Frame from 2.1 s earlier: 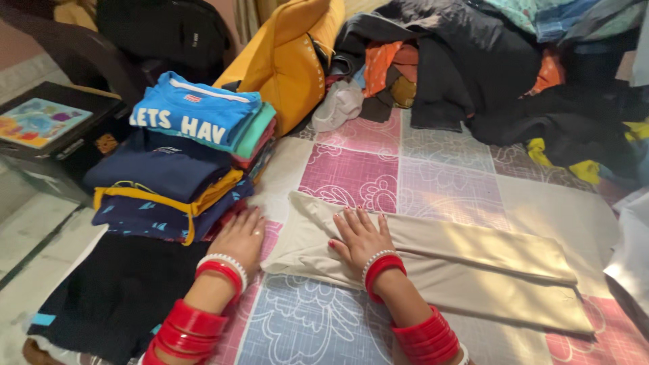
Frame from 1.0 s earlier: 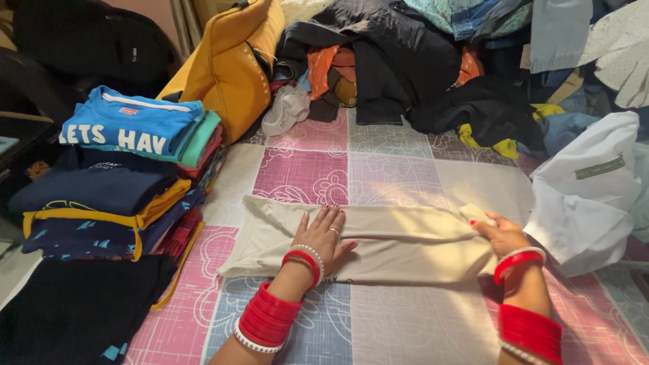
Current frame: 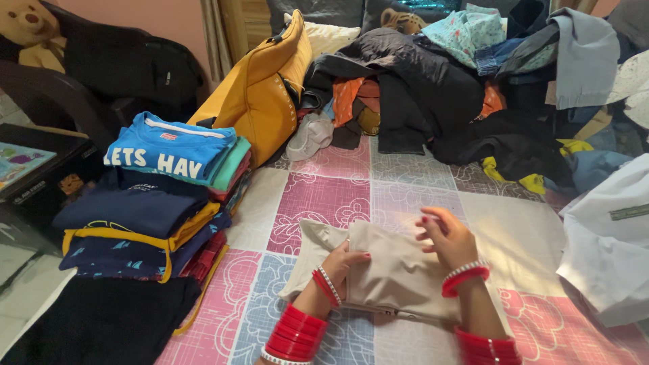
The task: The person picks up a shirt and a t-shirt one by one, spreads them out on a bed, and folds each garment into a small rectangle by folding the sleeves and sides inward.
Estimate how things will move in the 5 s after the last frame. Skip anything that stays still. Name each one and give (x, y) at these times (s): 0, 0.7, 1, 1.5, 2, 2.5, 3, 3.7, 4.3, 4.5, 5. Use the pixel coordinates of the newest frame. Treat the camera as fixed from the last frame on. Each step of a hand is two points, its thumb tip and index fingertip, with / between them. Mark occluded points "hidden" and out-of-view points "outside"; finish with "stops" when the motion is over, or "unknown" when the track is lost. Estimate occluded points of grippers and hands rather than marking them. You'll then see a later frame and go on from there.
beige printed t-shirt: (383, 272) (348, 266) (352, 269) (360, 263) (352, 264) (387, 265) (350, 258) (347, 269) (341, 266) (339, 266) (345, 271)
left hand: (369, 247)/(375, 235) (311, 246)/(313, 218) (330, 233)/(332, 211) (357, 249)/(340, 217) (363, 259)/(345, 227) (387, 277)/(376, 244) (381, 299)/(376, 267) (378, 331)/(365, 301) (332, 228)/(327, 220) (332, 231)/(322, 220) (364, 284)/(336, 239)
right hand: (422, 221)/(419, 209) (373, 256)/(370, 248) (367, 257)/(364, 241) (384, 242)/(391, 221) (394, 253)/(423, 227) (429, 246)/(443, 218) (342, 234)/(354, 193) (345, 273)/(343, 239) (349, 250)/(353, 222) (344, 255)/(348, 226) (351, 246)/(342, 229)

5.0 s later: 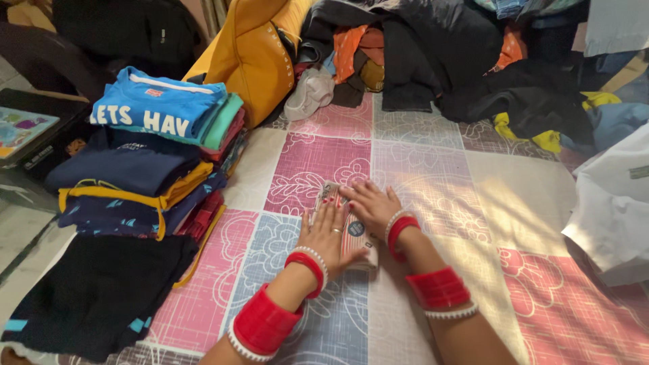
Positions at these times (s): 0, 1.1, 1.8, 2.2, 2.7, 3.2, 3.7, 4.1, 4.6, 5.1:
beige printed t-shirt: (347, 231) (356, 205) (351, 219) (358, 221) (361, 225) (269, 163) (147, 152) (137, 171) (136, 168) (148, 174)
left hand: (365, 244)/(337, 200) (316, 176)/(335, 186) (338, 207)/(306, 187) (338, 225)/(313, 207) (339, 227)/(329, 195) (231, 146)/(231, 149) (118, 130)/(119, 137) (104, 150)/(114, 153) (98, 128)/(93, 129) (136, 134)/(125, 150)
right hand: (353, 207)/(345, 191) (397, 196)/(394, 184) (364, 221)/(376, 191) (362, 195)/(363, 185) (392, 222)/(387, 207) (313, 156)/(306, 139) (171, 132)/(177, 127) (167, 153)/(171, 151) (157, 152)/(176, 137) (160, 198)/(152, 154)

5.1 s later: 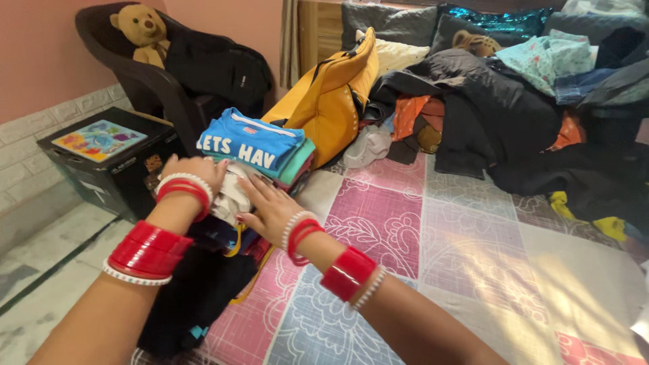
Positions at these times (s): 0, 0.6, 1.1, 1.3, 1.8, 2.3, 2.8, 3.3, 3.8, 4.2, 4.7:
beige printed t-shirt: (225, 195) (202, 185) stops
white garment with dark label: (643, 309) (643, 309) (634, 232) (564, 207) (511, 295) (474, 300) (545, 180) (446, 258) (449, 268) (449, 219) (450, 190)
left hand: (227, 162)/(213, 173) (458, 261)/(449, 241) (456, 254)/(449, 235) (423, 211)/(436, 215) (421, 210)/(408, 193) (382, 229)/(386, 217) (380, 154)/(375, 145) (332, 200)/(334, 207) (356, 221)/(337, 207) (363, 161)/(363, 154) (351, 207)/(355, 201)
right hand: (239, 217)/(241, 180) (512, 265)/(514, 247) (563, 268)/(573, 256) (477, 263)/(470, 245) (483, 360)/(468, 349) (511, 306)/(499, 299) (601, 172)/(598, 158) (467, 312)/(459, 308) (533, 268)/(527, 271) (512, 214)/(511, 203) (532, 242)/(527, 237)

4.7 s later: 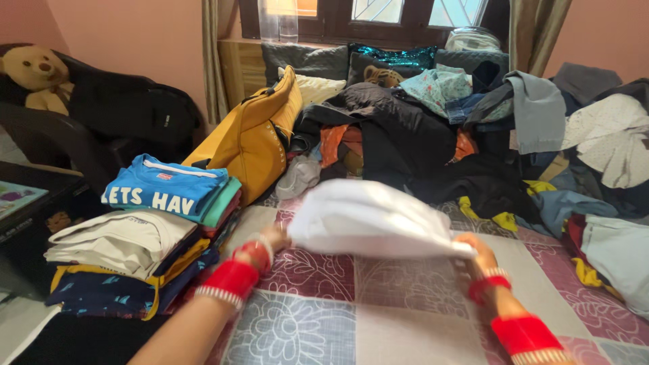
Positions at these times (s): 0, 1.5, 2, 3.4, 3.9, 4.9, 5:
white garment with dark label: (370, 221) (376, 247) (378, 271) (372, 263) (382, 264) (389, 273) (386, 278)
left hand: (295, 239)/(298, 232) (291, 249)/(292, 245) (286, 270)/(280, 281) (349, 258)/(346, 251) (443, 229)/(449, 223) (459, 235)/(452, 225) (456, 228)/(453, 224)
right hand: (457, 248)/(452, 245) (467, 267)/(471, 267) (475, 308)/(475, 296) (445, 290)/(449, 284) (462, 309)/(470, 296) (472, 301)/(476, 290) (460, 295)/(457, 278)

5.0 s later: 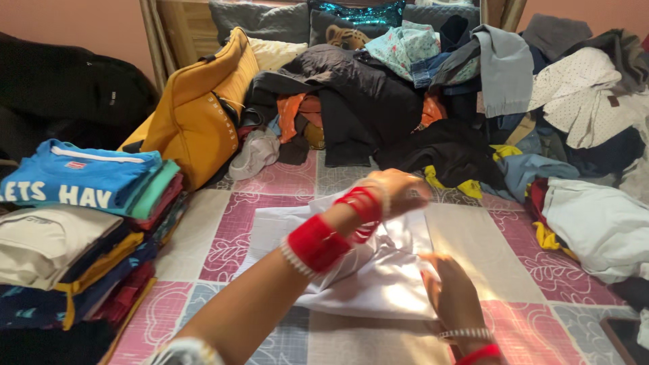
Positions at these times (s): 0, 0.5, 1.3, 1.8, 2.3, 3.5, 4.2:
left hand: (422, 204)/(420, 199) (298, 236)/(277, 211) (284, 226)/(254, 209) (264, 226)/(251, 227) (264, 207)/(260, 214) (278, 220)/(260, 211) (283, 251)/(276, 247)
right hand: (426, 274)/(424, 256) (412, 216)/(422, 213) (445, 296)/(461, 280) (457, 280)/(457, 269) (349, 294)/(341, 261) (334, 257)/(339, 248) (331, 264)/(333, 249)

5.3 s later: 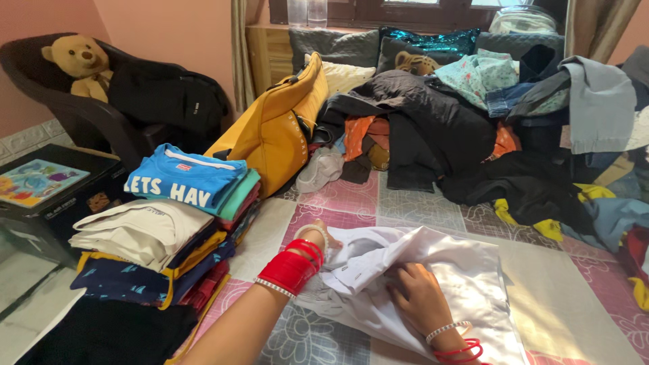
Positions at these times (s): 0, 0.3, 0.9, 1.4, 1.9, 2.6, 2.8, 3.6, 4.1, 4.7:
white garment with dark label: (408, 288) (411, 287) (412, 290) (409, 293) (408, 285) (405, 282) (402, 284) (408, 286) (408, 281) (423, 283)
left hand: (340, 246)/(319, 237) (334, 238)/(324, 223) (373, 315)/(353, 300) (337, 238)/(335, 235) (341, 218)/(323, 223) (339, 209)/(329, 221) (339, 209)/(325, 215) (356, 225)/(352, 223) (353, 221)/(346, 223) (351, 222)/(346, 220)
right hand: (391, 288)/(395, 276) (389, 286)/(390, 275) (393, 290)/(398, 281) (391, 291)/(391, 274) (388, 293)/(388, 264) (380, 295)/(393, 249) (378, 294)/(393, 248) (487, 248)/(499, 256) (491, 239)/(496, 245) (355, 245)/(357, 225)

